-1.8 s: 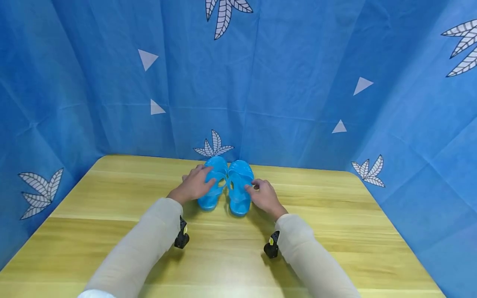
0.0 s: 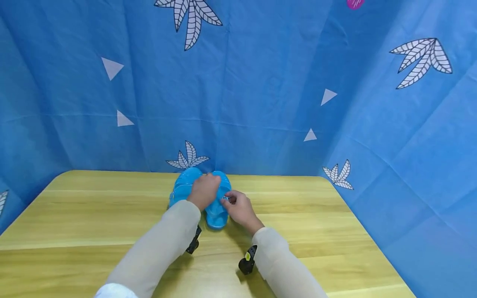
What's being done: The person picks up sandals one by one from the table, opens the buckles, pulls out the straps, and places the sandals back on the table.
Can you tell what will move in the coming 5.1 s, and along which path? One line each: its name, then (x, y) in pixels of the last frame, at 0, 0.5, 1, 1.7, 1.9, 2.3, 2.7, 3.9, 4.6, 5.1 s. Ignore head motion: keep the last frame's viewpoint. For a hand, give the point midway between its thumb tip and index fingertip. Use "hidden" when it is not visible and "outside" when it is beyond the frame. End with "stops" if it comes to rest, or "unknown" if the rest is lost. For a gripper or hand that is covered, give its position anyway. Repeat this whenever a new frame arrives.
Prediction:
blue plastic sandal: (218, 201) (222, 206) (224, 216) (224, 227) (225, 230) (226, 235) (226, 245) (226, 253) stops
left hand: (219, 186) (220, 191) (220, 198) (219, 211) (218, 215) (216, 223) (215, 233) (221, 236) (240, 249) (241, 256)
right hand: (224, 197) (229, 201) (231, 212) (231, 224) (232, 228) (233, 234) (234, 245) (239, 253) (243, 262) (243, 266)

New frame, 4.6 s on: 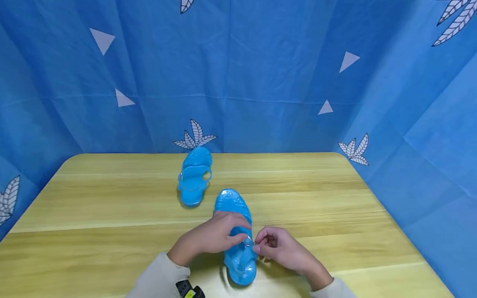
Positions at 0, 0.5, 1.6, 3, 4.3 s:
left hand: (251, 232) (252, 239) (253, 244) stops

